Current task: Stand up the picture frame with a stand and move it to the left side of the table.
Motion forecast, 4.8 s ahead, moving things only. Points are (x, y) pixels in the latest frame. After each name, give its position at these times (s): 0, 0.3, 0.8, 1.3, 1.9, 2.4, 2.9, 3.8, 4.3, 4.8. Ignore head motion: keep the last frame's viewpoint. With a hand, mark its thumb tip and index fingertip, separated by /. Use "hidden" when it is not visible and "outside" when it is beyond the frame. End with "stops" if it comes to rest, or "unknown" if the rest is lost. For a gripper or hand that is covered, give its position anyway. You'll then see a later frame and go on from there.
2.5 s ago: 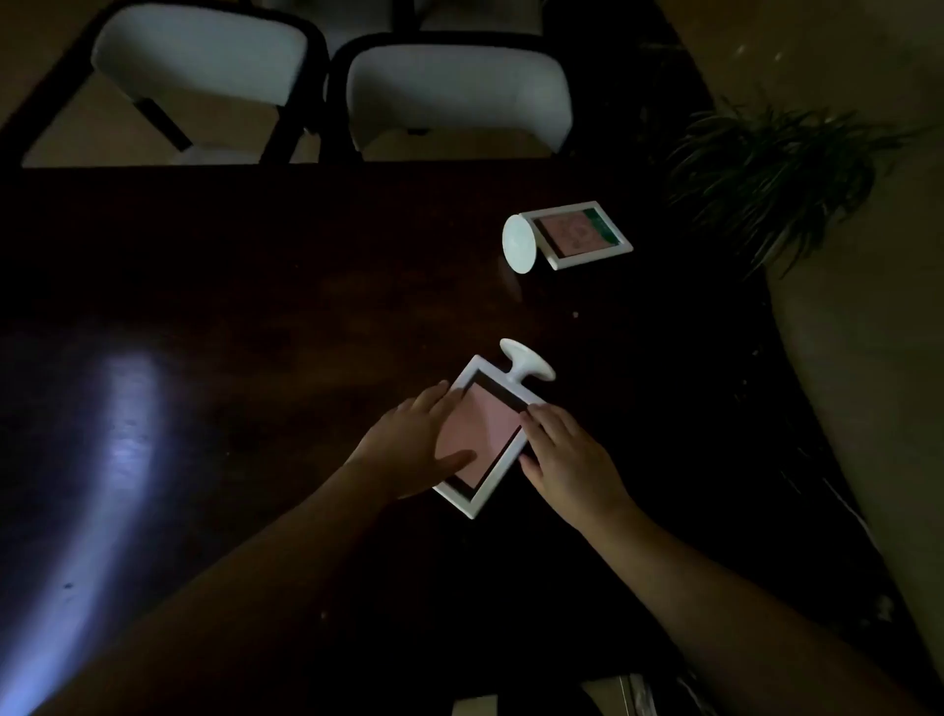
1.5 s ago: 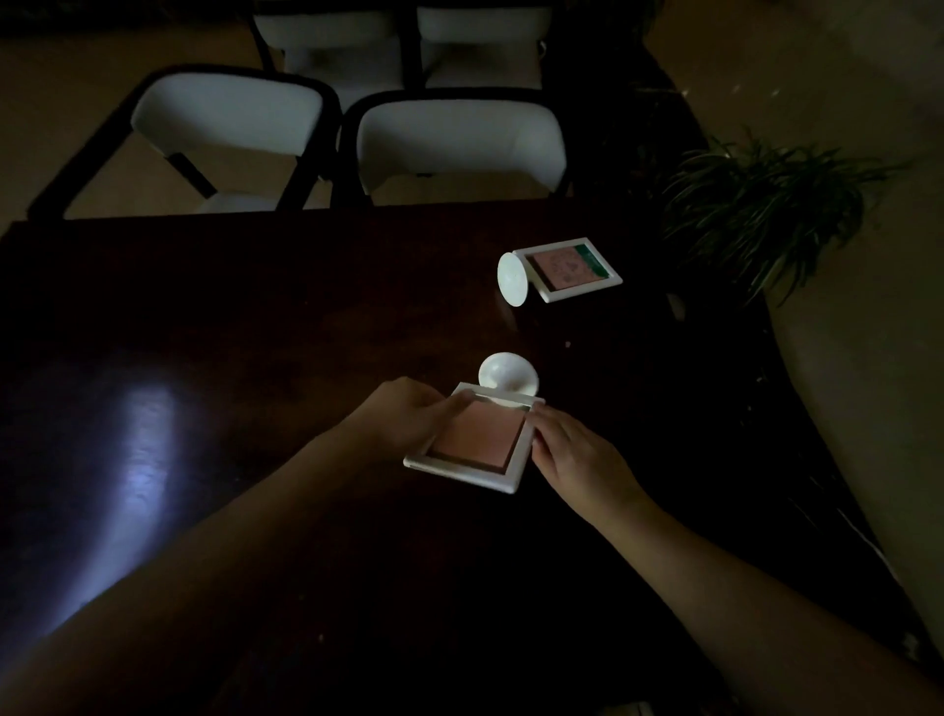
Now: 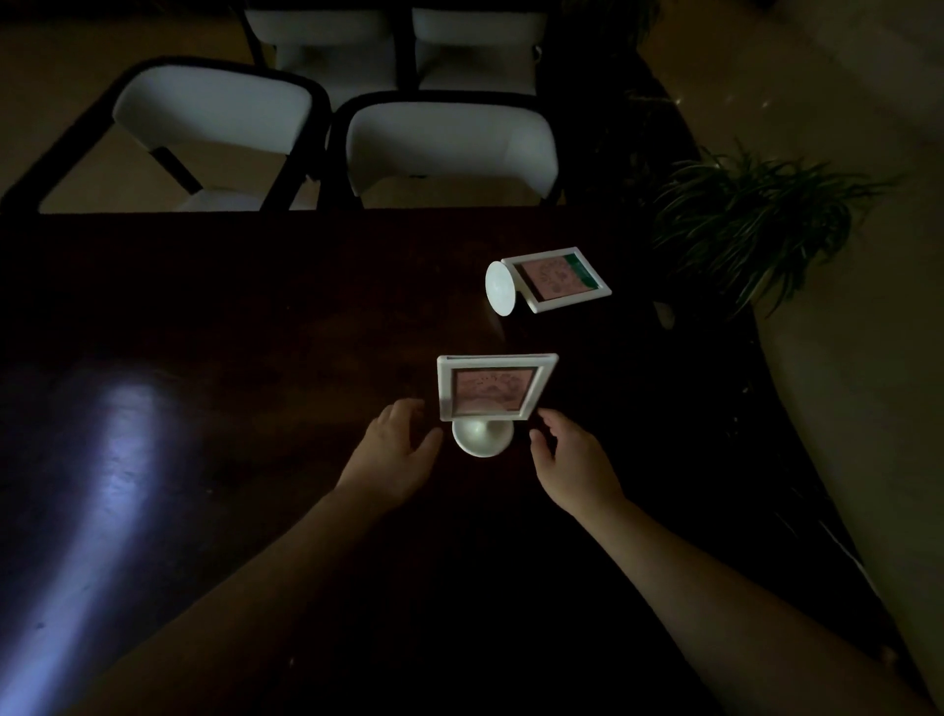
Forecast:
white stand frame with pink card: (491, 394) (491, 394) (492, 395) (482, 399) (426, 422) (354, 445) (268, 473) (81, 445) outside outside
left hand: (442, 434)/(423, 404) (470, 483)/(449, 422) (495, 506)/(478, 438) (480, 510)/(466, 442) (414, 538)/(406, 469) (343, 571)/(337, 495) (286, 607)/(270, 523) (66, 580)/(61, 497) outside outside
right hand: (533, 432)/(539, 409) (520, 455)/(522, 419) (523, 484)/(502, 429) (505, 494)/(488, 440) (439, 520)/(428, 465) (358, 547)/(362, 492) (293, 571)/(296, 514) (79, 543)/(94, 487) outside/(5, 464) outside

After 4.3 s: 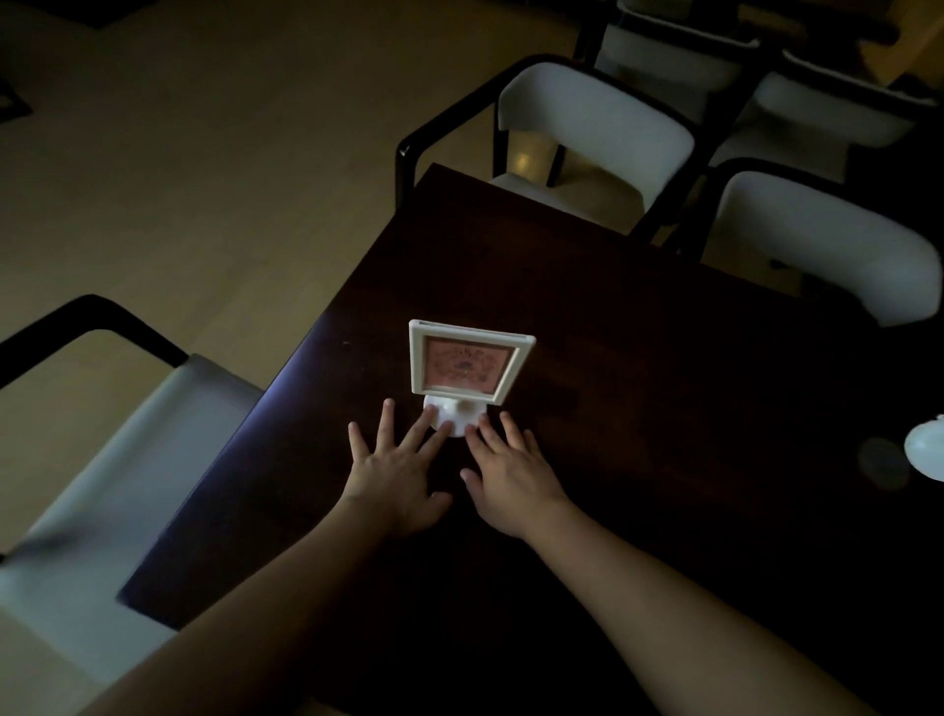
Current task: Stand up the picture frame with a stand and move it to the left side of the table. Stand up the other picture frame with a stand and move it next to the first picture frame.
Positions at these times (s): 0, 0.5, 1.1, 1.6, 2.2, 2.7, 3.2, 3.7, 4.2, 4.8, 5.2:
white stand frame with pink card: (465, 369) (423, 321) (405, 305) stops
white stand frame with green-topped pink card: (928, 447) (928, 447) (928, 447) (928, 447) (928, 447) (928, 447) (928, 447) (928, 447) (928, 447) outside (943, 431)
left hand: (449, 492)/(447, 416) (412, 439)/(409, 370) (403, 425)/(396, 356) (472, 452)/(464, 379) (764, 646)/(758, 528) outside outside outside outside outside outside
right hand: (463, 467)/(470, 419) (425, 416)/(432, 374) (418, 408)/(423, 362) (488, 449)/(510, 397) (771, 636)/(800, 561) outside outside outside outside outside outside

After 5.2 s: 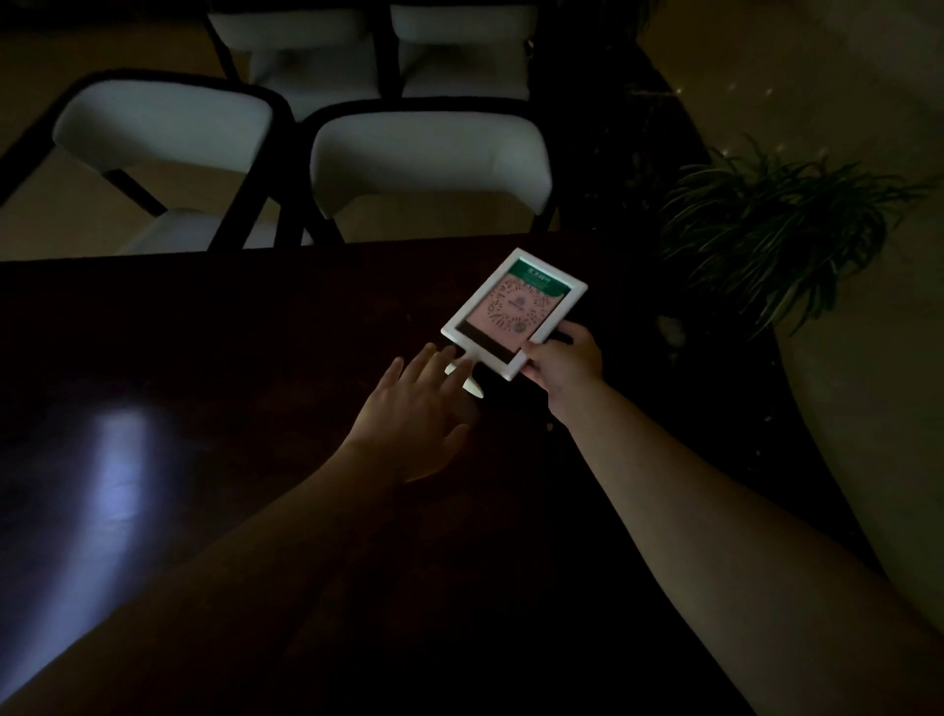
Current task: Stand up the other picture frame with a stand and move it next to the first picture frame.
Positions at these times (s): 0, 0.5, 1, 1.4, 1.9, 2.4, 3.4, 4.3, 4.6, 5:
white stand frame with green-topped pink card: (510, 317) (469, 323) (442, 367) (445, 369) (446, 368) (418, 384) (267, 484) (80, 550) outside outside
left hand: (471, 423)/(467, 350) (451, 481)/(446, 409) (445, 504)/(440, 436) (441, 497)/(429, 430) (452, 500)/(433, 423) (431, 538)/(407, 445) (280, 665)/(264, 547) outside/(91, 613) outside outside
right hand: (522, 350)/(544, 325) (491, 372)/(511, 334) (479, 407)/(483, 383) (483, 430)/(487, 411) (464, 475)/(462, 426) (423, 504)/(434, 444) (271, 622)/(293, 539) (84, 695)/(126, 595) outside/(24, 607) outside

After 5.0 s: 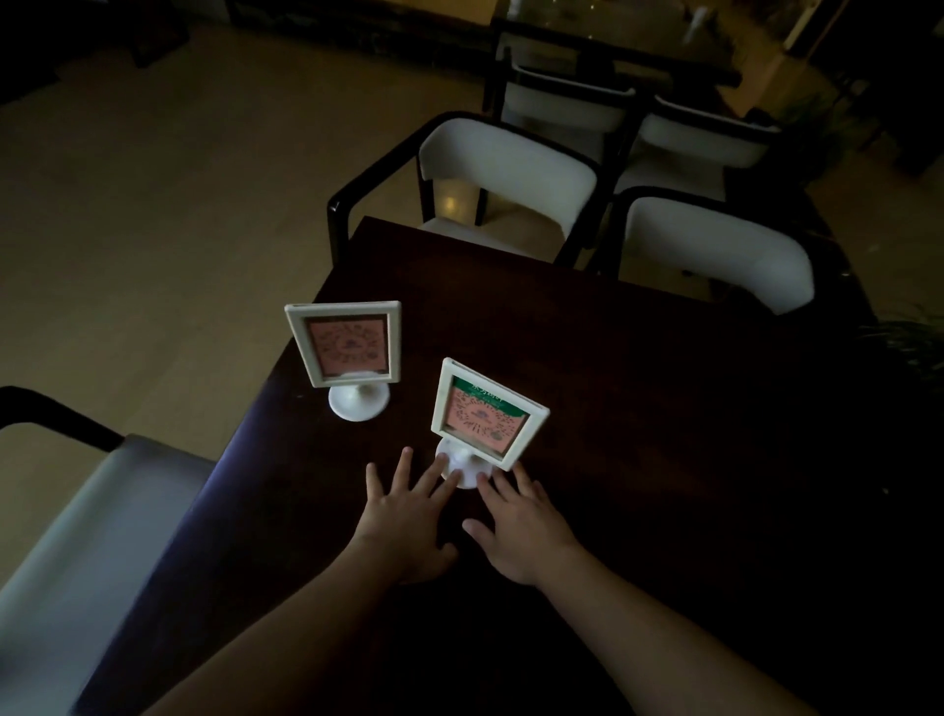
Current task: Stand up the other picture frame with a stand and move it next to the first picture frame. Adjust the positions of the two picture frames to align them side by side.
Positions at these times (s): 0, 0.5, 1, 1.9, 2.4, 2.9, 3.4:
white stand frame with green-topped pink card: (484, 421) (462, 383) (463, 371) (454, 375) (443, 368) (437, 369) (427, 365)
left hand: (459, 544)/(458, 465) (439, 490)/(438, 429) (441, 476)/(438, 416) (360, 323)/(372, 253) (343, 311)/(371, 271) (342, 309)/(367, 301) (340, 313)/(364, 305)
right hand: (466, 517)/(481, 468) (445, 472)/(461, 429) (447, 460)/(461, 418) (465, 349)/(463, 299) (458, 330)/(458, 310) (457, 338)/(444, 322) (448, 332)/(435, 322)

